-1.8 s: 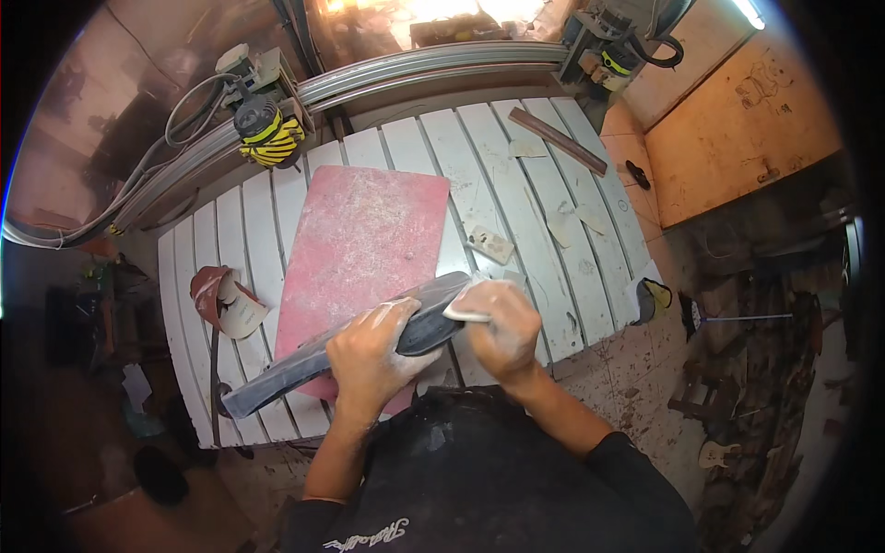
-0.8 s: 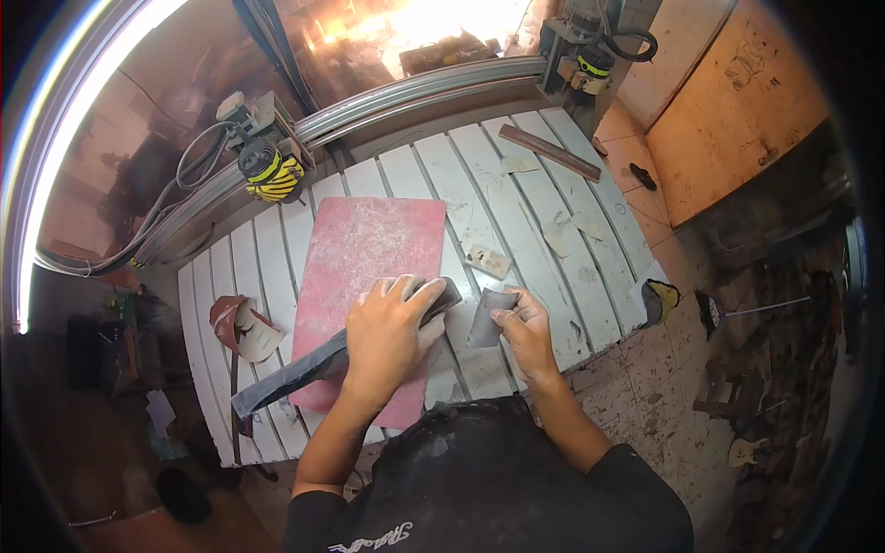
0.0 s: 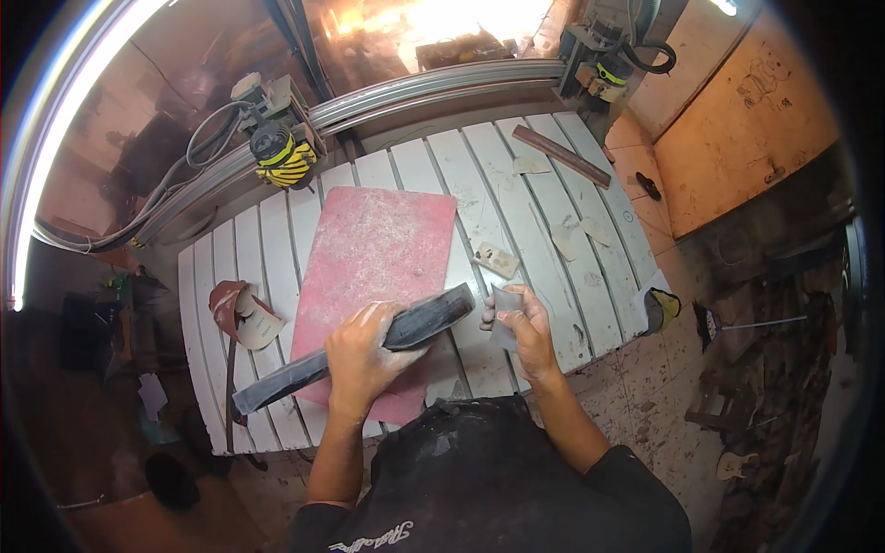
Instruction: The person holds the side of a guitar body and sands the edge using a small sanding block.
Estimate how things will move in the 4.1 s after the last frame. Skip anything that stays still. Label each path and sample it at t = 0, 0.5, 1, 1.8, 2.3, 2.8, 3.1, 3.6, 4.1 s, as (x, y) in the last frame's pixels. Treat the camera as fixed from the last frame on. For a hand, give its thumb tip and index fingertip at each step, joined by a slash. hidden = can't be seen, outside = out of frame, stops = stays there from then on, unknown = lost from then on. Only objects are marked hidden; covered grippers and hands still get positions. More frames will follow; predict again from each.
dark grey guitar body: (354, 348) (351, 357) (347, 357) (351, 356) (352, 357) (356, 355) (361, 356) (369, 355) (372, 349)
grey piece of sandpaper: (505, 317) (451, 322) (457, 310) (482, 312) (487, 313) (516, 313) (481, 342) (482, 345) (482, 337)
left hand: (424, 340)/(403, 311) (430, 353)/(412, 320) (431, 349)/(414, 316) (430, 347)/(416, 316) (429, 349)/(414, 317) (428, 352)/(415, 321) (426, 352)/(411, 319) (420, 361)/(409, 325) (414, 353)/(401, 320)
right hand: (500, 313)/(493, 295) (469, 348)/(450, 325) (477, 336)/(456, 308) (488, 322)/(473, 293) (483, 329)/(465, 298) (519, 325)/(510, 287) (494, 355)/(473, 292) (488, 357)/(462, 299) (492, 351)/(477, 309)

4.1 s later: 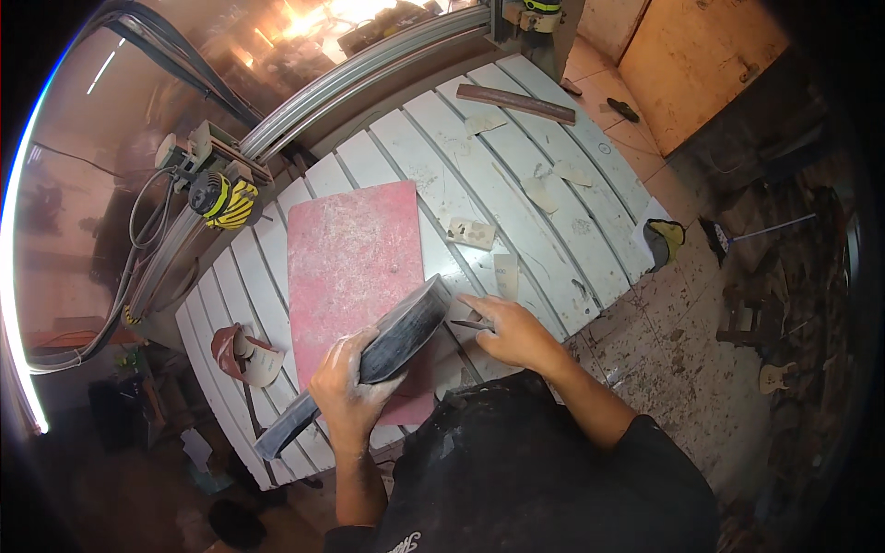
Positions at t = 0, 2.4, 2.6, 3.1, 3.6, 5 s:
dark grey guitar body: (357, 368) (321, 376) stops
grey piece of sandpaper: (470, 322) (389, 307) (375, 298) (338, 258) (337, 269) (339, 271)
small white sanding block: (472, 232) hidden hidden (472, 231) (326, 238) (314, 266)
left hand: (398, 361)/(372, 334) (395, 333)/(361, 304) (376, 312)/(357, 299) (313, 285)/(301, 273) (310, 297)/(292, 286) (323, 290)/(296, 279)
right hand: (484, 334)/(458, 294) (420, 303)/(386, 286) (414, 277)/(391, 265) (476, 242)/(476, 213) (353, 283)/(337, 209) (341, 252)/(324, 259)

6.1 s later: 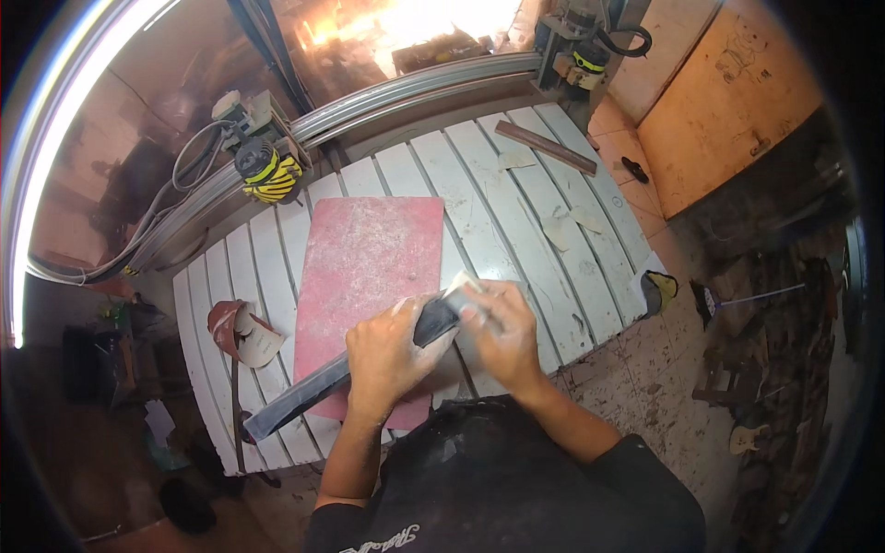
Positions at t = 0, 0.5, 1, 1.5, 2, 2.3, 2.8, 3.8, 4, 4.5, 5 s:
grey piece of sandpaper: (467, 301) (456, 317) (465, 298) (461, 296) (445, 320) (443, 313) (438, 308) (463, 295) (445, 317) (473, 289) (471, 292)
small white sanding block: (465, 293) (457, 309) (468, 288) (463, 286) (447, 313) (445, 307) (441, 301) (462, 287) (447, 311) (473, 283) (471, 286)
left hand: (450, 331)/(431, 300) (445, 337)/(430, 303) (448, 334)/(426, 287) (448, 335)/(425, 281) (447, 336)/(423, 282) (443, 333)/(421, 287) (442, 328)/(419, 307) (442, 328)/(423, 300) stops
right hand: (465, 305)/(467, 282) (452, 331)/(456, 305) (453, 324)/(456, 298) (452, 323)/(454, 295) (447, 331)/(449, 304) (442, 331)/(443, 303) (437, 327)/(441, 298) (450, 317)/(455, 289) (449, 326)/(455, 300) (464, 299)/(470, 288) (467, 301)/(470, 288)

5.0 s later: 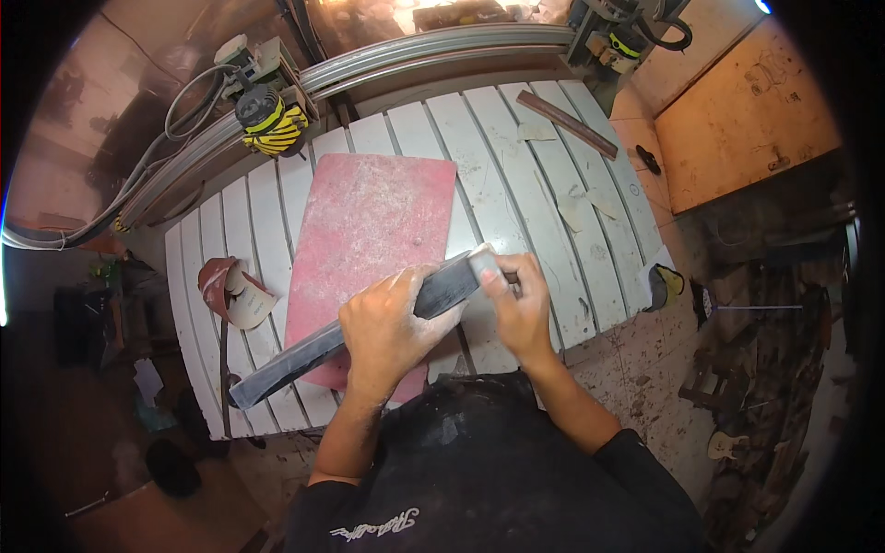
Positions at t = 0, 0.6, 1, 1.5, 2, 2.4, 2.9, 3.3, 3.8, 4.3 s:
dark grey guitar body: (354, 329) (355, 329) (356, 328) (351, 333) (349, 336) (337, 335) stops
grey piece of sandpaper: (487, 267) (488, 268) (491, 261) (484, 265) (466, 282) (463, 264) (452, 289) (451, 262) (455, 276) (446, 295)
small white sanding block: (487, 260) (486, 259) (492, 258) (484, 258) (470, 274) (464, 254) (453, 281) (451, 253) (454, 268) (447, 287)
left hand: (454, 301)/(436, 270) (455, 297)/(434, 267) (455, 297)/(434, 267) (454, 299)/(435, 272) (456, 307)/(435, 272) (436, 307)/(413, 275) (437, 302)/(413, 274) (444, 297)/(422, 269) stops
right hand: (482, 275)/(486, 262) (487, 272)/(490, 265) (485, 269)/(485, 265) (479, 273)/(481, 264) (468, 290)/(476, 269) (454, 290)/(461, 258) (447, 303)/(455, 275) (448, 299)/(454, 265) (447, 296)/(453, 266) (444, 307)/(453, 277)

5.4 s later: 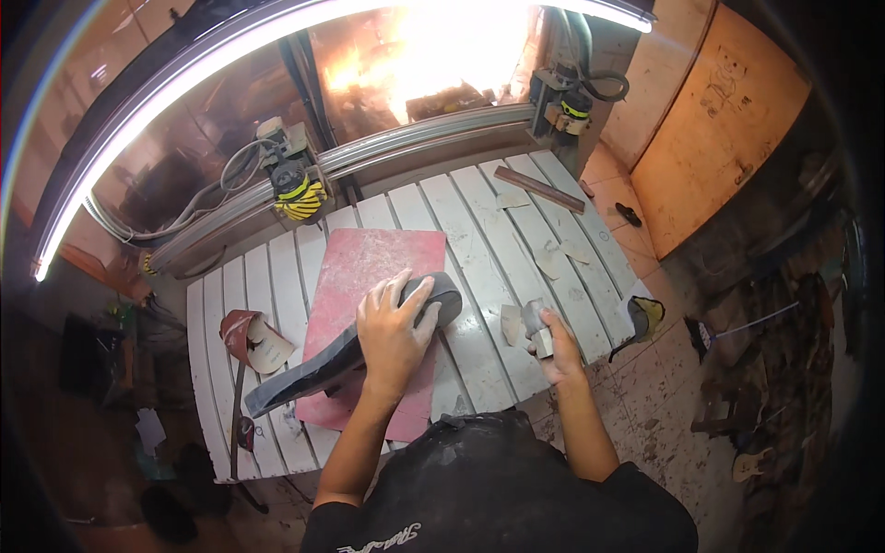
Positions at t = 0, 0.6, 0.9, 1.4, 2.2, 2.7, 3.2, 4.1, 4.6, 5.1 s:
dark grey guitar body: (354, 351) (368, 352) (377, 349) (367, 356) (351, 356) (353, 349) (370, 353) (372, 377) (370, 379) (367, 381)
grey piece of sandpaper: (536, 325) (537, 330) (542, 333) (505, 321) (446, 284) (458, 272) (446, 259) (440, 274) (422, 310) (425, 308)
small white sanding block: (543, 340) (544, 347) (549, 346) (515, 332) (451, 275) (464, 268) (451, 256) (442, 267) (424, 303) (427, 304)
left hand: (433, 307)/(426, 281) (430, 320)/(421, 291) (424, 321)/(405, 293) (419, 342)/(371, 317) (345, 370)/(306, 361) (302, 391)/(265, 378) (335, 423)/(310, 406) (426, 338)/(403, 311) (426, 341)/(403, 317) (423, 342)/(398, 317)
right hand: (544, 311)/(534, 310) (542, 320)/(532, 317) (547, 319)/(536, 317) (503, 314)/(494, 308) (443, 293)/(446, 277) (453, 277)/(457, 263) (443, 264)/(447, 249) (437, 284)/(440, 275) (427, 319)/(427, 302) (429, 320)/(431, 304)

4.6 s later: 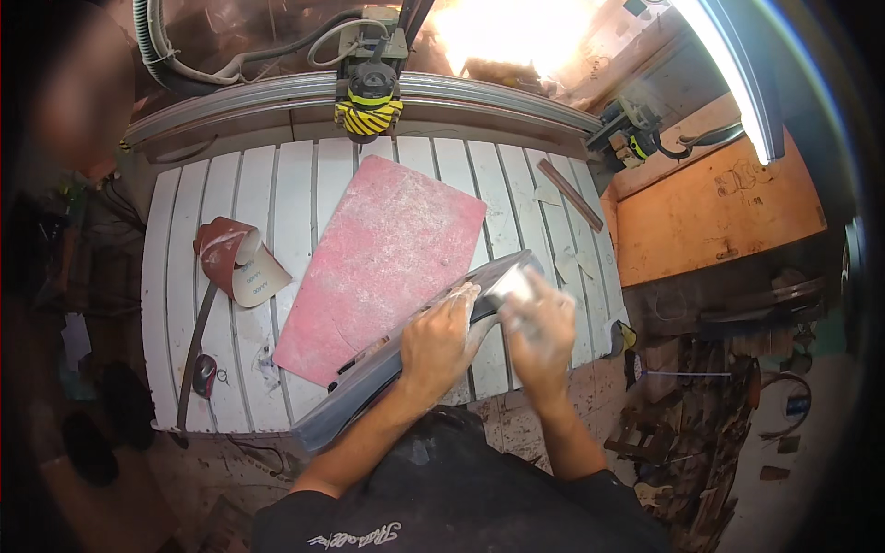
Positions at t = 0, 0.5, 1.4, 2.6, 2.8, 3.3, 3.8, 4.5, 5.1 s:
grey piece of sandpaper: (509, 290) (511, 290) (509, 296) (479, 318) (529, 277) (544, 274) (522, 296) (547, 268) (534, 283)
small white sanding block: (513, 285) (515, 286) (512, 292) (482, 314) (533, 273) (547, 269) (526, 291) (550, 266) (539, 279)
left hand: (492, 320)/(471, 288) (490, 321)/(467, 287) (489, 323)/(467, 291) (480, 324)/(464, 295) (482, 325)/(465, 298) (487, 330)/(468, 302) (485, 331)/(466, 304) (477, 327)/(456, 301) (476, 323)/(455, 299)
right hand: (513, 302)/(516, 284) (513, 303)/(520, 287) (518, 306)/(524, 294) (491, 323)/(497, 312) (505, 308)/(511, 299) (533, 289)/(536, 280) (532, 301)/(541, 289) (538, 276)/(540, 271) (529, 294)/(541, 281)

